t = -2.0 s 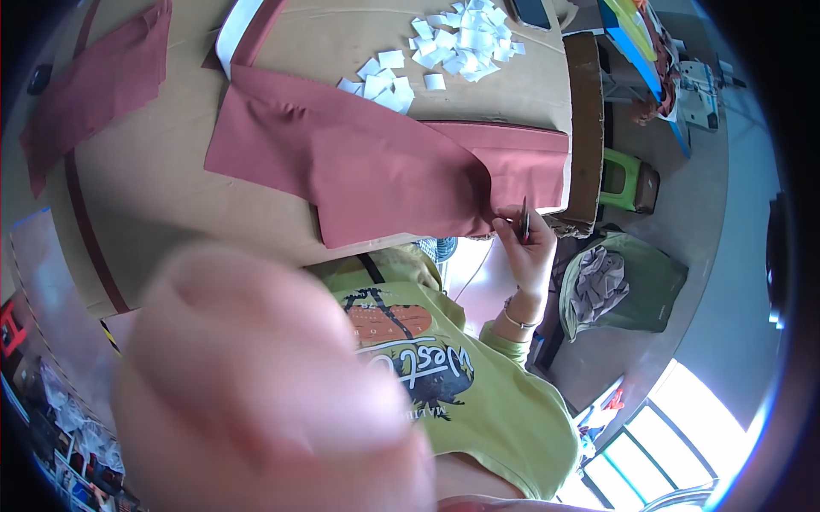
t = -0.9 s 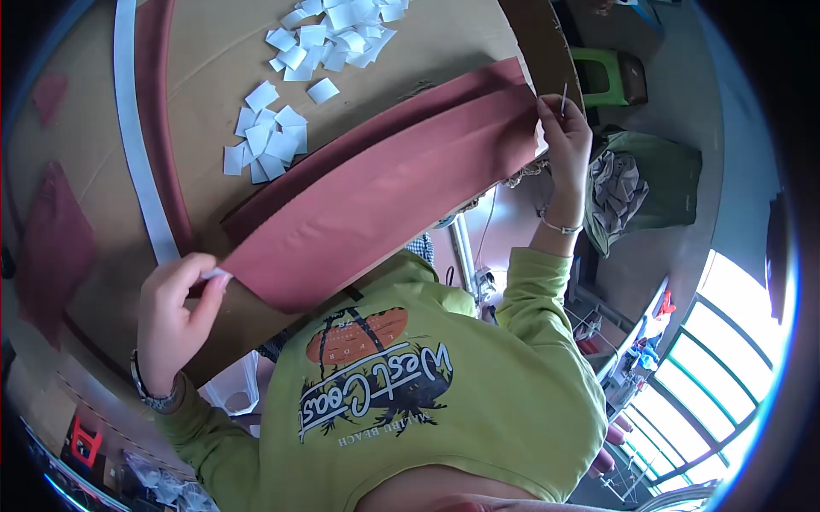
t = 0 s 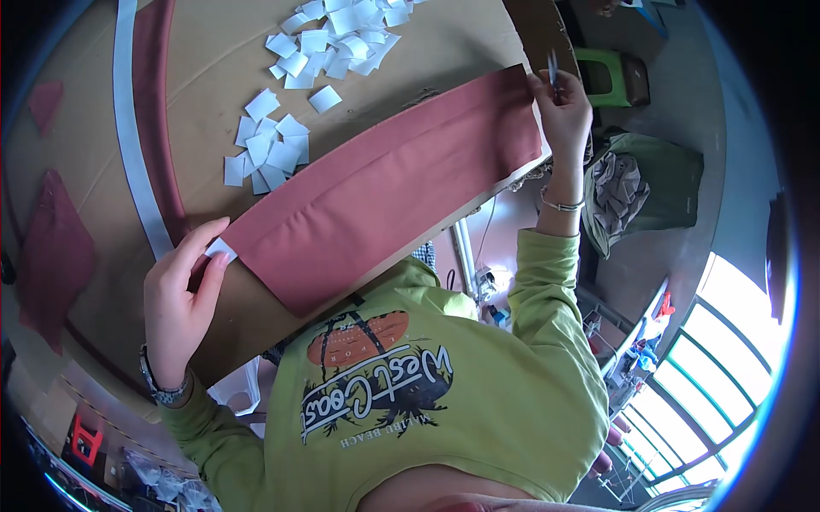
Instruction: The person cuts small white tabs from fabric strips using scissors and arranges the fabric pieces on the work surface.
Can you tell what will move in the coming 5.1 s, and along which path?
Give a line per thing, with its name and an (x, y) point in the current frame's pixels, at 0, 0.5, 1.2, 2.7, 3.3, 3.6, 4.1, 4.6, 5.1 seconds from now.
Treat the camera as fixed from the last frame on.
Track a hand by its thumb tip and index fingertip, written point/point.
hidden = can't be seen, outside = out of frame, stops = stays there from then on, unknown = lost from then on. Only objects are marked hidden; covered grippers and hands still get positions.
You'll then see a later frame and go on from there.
red-handled thread snips: (553, 74) (521, 95) (290, 292) (295, 285) (296, 243) (346, 211) (318, 221) (301, 236) (301, 239)
pink fabric panel with white band: (391, 186) (376, 196) (360, 201) (389, 196) (410, 166) stops
pink fabric panel with white band: (147, 128) (147, 128) (147, 128) (191, 185) (171, 156) (176, 136) (175, 142) (177, 145) (176, 153)
small white tab: (220, 250) (220, 248) (236, 259) (269, 268) (274, 261) (300, 220) (279, 198) (286, 197) (298, 204)
left hand: (220, 262)/(223, 232) (220, 259)/(222, 230) (228, 274)/(226, 267) (261, 282)/(262, 277) (265, 273)/(267, 257) (267, 248)/(265, 236) (251, 229)/(253, 224) (245, 227)/(246, 218) (258, 248)/(258, 233)
right hand: (534, 80)/(536, 76) (509, 92)/(505, 72) (300, 272)/(272, 308) (298, 281)/(281, 305) (292, 272)/(280, 270) (308, 237)/(301, 225) (333, 200)/(279, 240) (309, 231)/(275, 256) (305, 236)/(284, 270)

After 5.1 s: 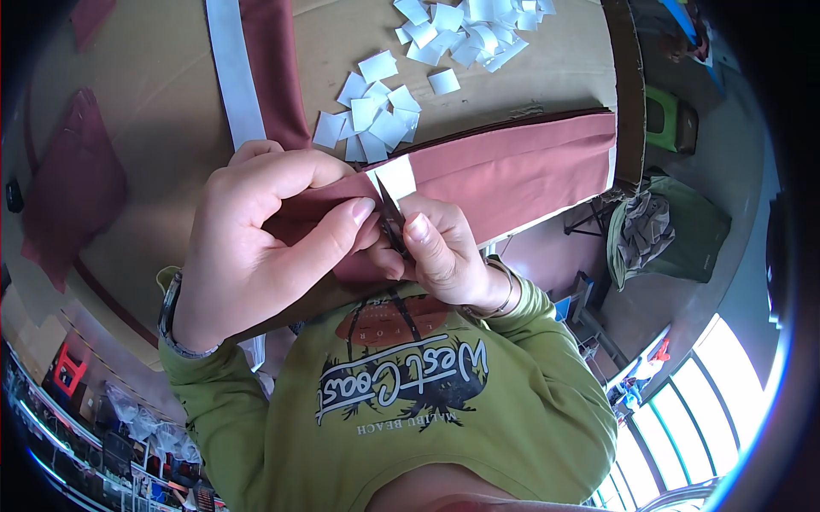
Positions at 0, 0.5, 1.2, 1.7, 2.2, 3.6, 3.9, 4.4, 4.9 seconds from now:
red-handled thread snips: (392, 218) (425, 211) (543, 299) (594, 243) (609, 176) (624, 131) (624, 124) (420, 237) (344, 279)
pink fabric panel with white band: (263, 77) (267, 82) (381, 282) (428, 257) (440, 204) (445, 182) (445, 185) (458, 189) (446, 201)
pink fabric panel with white band: hidden hidden (245, 57) (211, 72) (197, 23) (209, 77) stops
small white tab: (395, 177) (327, 157) stops
small white tab: hidden hidden hidden hidden hidden (276, 222) (282, 226) (293, 225) (294, 235)
left hand: (343, 219)/(346, 201) (332, 244)/(335, 203) (258, 263)/(260, 219) (226, 278)/(223, 265) (257, 230)/(258, 196) (269, 236)/(272, 224) (270, 237)/(270, 227) (285, 236)/(279, 233) (289, 247)/(283, 241)
right hand: (401, 217)/(361, 248) (381, 231)/(366, 242) (519, 319)/(521, 318) (569, 240)/(562, 235) (592, 165)/(589, 162) (606, 121)/(607, 117) (607, 115)/(606, 112) (438, 229)/(383, 250) (359, 279)/(324, 300)

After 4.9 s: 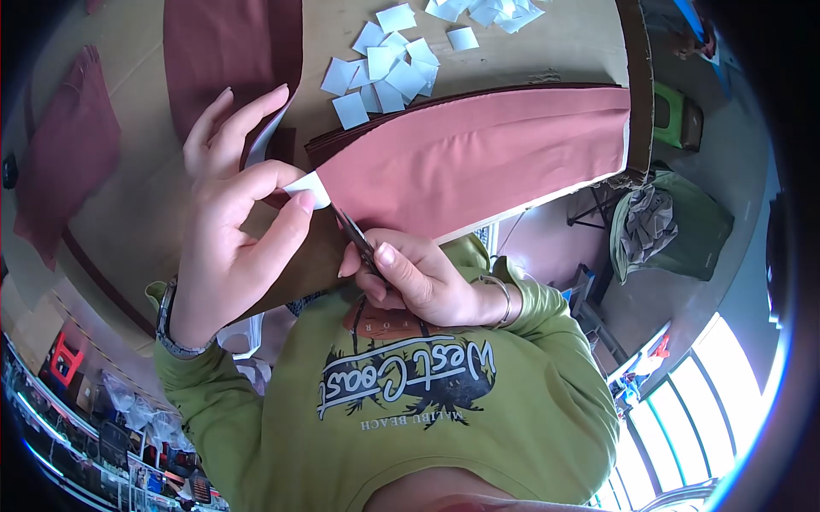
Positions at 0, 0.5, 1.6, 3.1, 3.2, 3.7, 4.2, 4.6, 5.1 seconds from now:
red-handled thread snips: (360, 243) (356, 235) (471, 175) (410, 163) (409, 163) (401, 160) (587, 107) (590, 43) (590, 41)
pink fabric panel with white band: (474, 160) (477, 161) (520, 135) (520, 135) (520, 135) (520, 135) (520, 135) (520, 135) hidden
stack of pink fabric panels: (474, 160) (474, 160) (474, 160) (474, 160) (474, 160) (474, 160) (474, 160) (492, 164) (492, 160)
pink fabric panel with white band: (231, 58) (231, 58) (268, 31) (262, 27) (264, 26) (257, 30) (252, 22) (248, 30) (248, 30)
small white tab: (309, 191) (318, 199) (403, 168) hidden hidden hidden hidden hidden hidden
left hand: (302, 203)/(296, 198) (309, 212)/(302, 207) (350, 187)/(355, 168) (364, 149)/(365, 149) (369, 145)/(369, 148) (360, 147)/(357, 157) (321, 174)/(307, 177) (360, 161)/(341, 144) (359, 185)/(342, 155)
right hand: (378, 242)/(337, 267) (372, 233)/(331, 259) (421, 182)/(419, 172) (421, 155)/(387, 191) (417, 159)/(385, 196) (409, 160)/(384, 204) (581, 105)/(547, 91) (593, 71)/(599, 40) (566, 128)/(559, 95)

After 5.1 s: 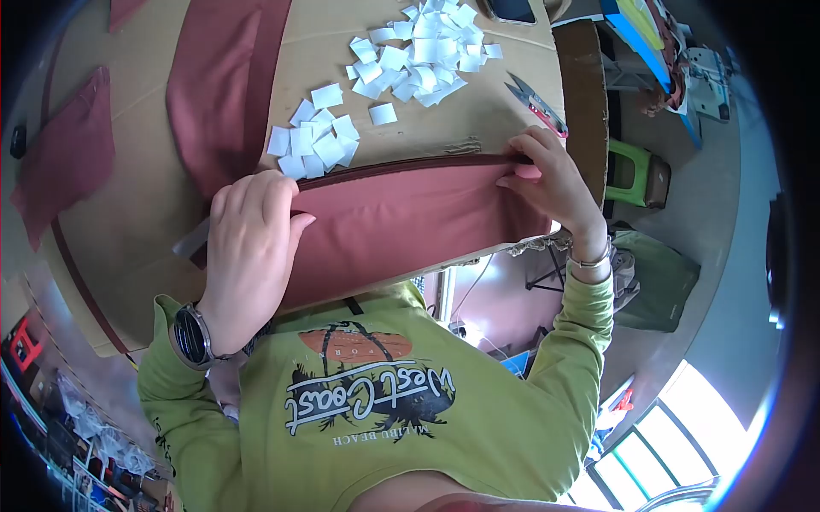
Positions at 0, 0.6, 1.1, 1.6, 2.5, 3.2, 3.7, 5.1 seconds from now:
stack of pink fabric panels: (416, 220) (410, 224) (388, 251) (32, 255) (67, 162) (57, 158) stops
pink fabric panel with white band: (224, 90) (224, 90) (224, 90) (224, 90) (224, 90) (224, 90) (212, 81) (398, 208)
pink fabric panel with white band: hidden hidden outside outside outside hidden hidden (152, 118)
small white tab: hidden hidden outside outside outside hidden hidden (224, 265)
left hand: (291, 234)/(276, 206) (295, 235)/(294, 199) (219, 309)/(209, 292) unknown
right hand: (500, 190)/(492, 158) (527, 185)/(526, 154) (550, 232)/(545, 204) (49, 251)/(45, 210) (54, 116)/(48, 103) (341, 503)/(327, 473) outside/(339, 510) (539, 161)/(551, 149)

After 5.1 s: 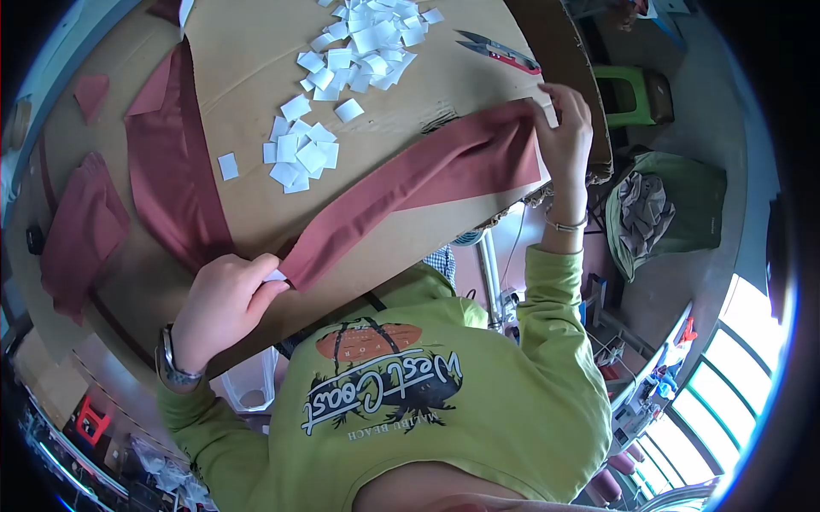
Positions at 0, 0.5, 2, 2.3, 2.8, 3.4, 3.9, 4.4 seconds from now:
red-handled thread snips: (502, 52) (553, 56) (550, 152) (524, 84) (541, 93) (365, 277) (335, 275) (331, 266)
pink fabric panel with white band: (416, 179) (390, 172) (420, 245) (406, 206) (424, 217) (421, 201) stops
pink fabric panel with white band: (173, 166) (175, 155) (200, 209) (198, 180) (200, 191) (204, 197) (203, 187) (205, 190)
small white tab: (275, 275) (238, 234) (299, 316) (266, 248) (290, 273) (296, 249) (304, 247) (312, 253)
left hand: (276, 286)/(263, 280) (249, 240)/(238, 224) (295, 311)/(286, 299) (263, 253)/(246, 242) (289, 293)/(272, 273) (289, 268)/(279, 256) (289, 258)/(295, 260) (293, 264)/(300, 265)
right hand: (530, 102)/(537, 88) (550, 83)/(549, 72) (529, 157)/(534, 143) (513, 117)/(524, 100) (523, 124)/(535, 105) (379, 260)/(351, 285) (348, 269)/(323, 302) (347, 264)/(330, 298)

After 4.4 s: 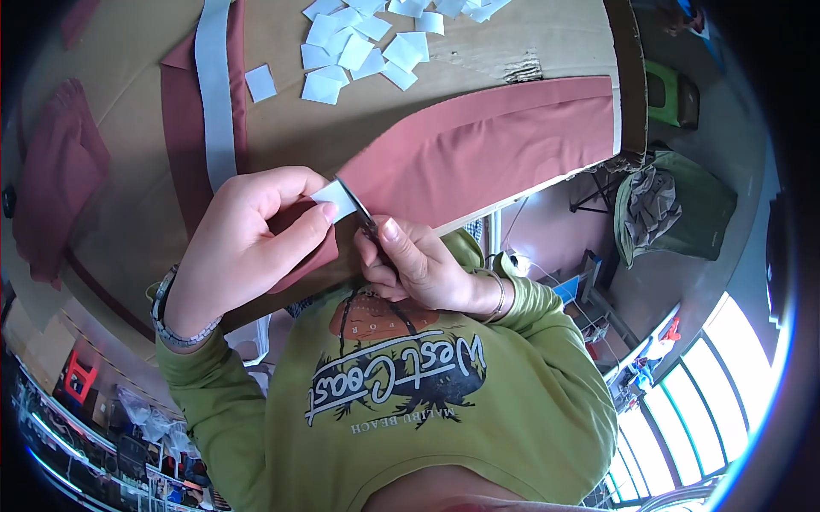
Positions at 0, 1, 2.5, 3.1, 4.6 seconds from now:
red-handled thread snips: (365, 220) (420, 147) (544, 340) hidden (620, 100)
pink fabric panel with white band: (202, 115) (210, 47) (273, 213) (373, 276) (478, 154)
pink fabric panel with white band: hidden hidden hidden (151, 29) (190, 54)
small white tab: (334, 200) (381, 65) hidden hidden hidden
left hand: (320, 216)/(327, 216) (353, 96)/(351, 102) (216, 285)/(208, 246) (137, 241)/(149, 161) (302, 197)/(301, 187)
right hand: (385, 219)/(358, 259) (441, 136)/(371, 175) (495, 342)/(490, 353) (556, 323)/(544, 323) (606, 89)/(609, 91)

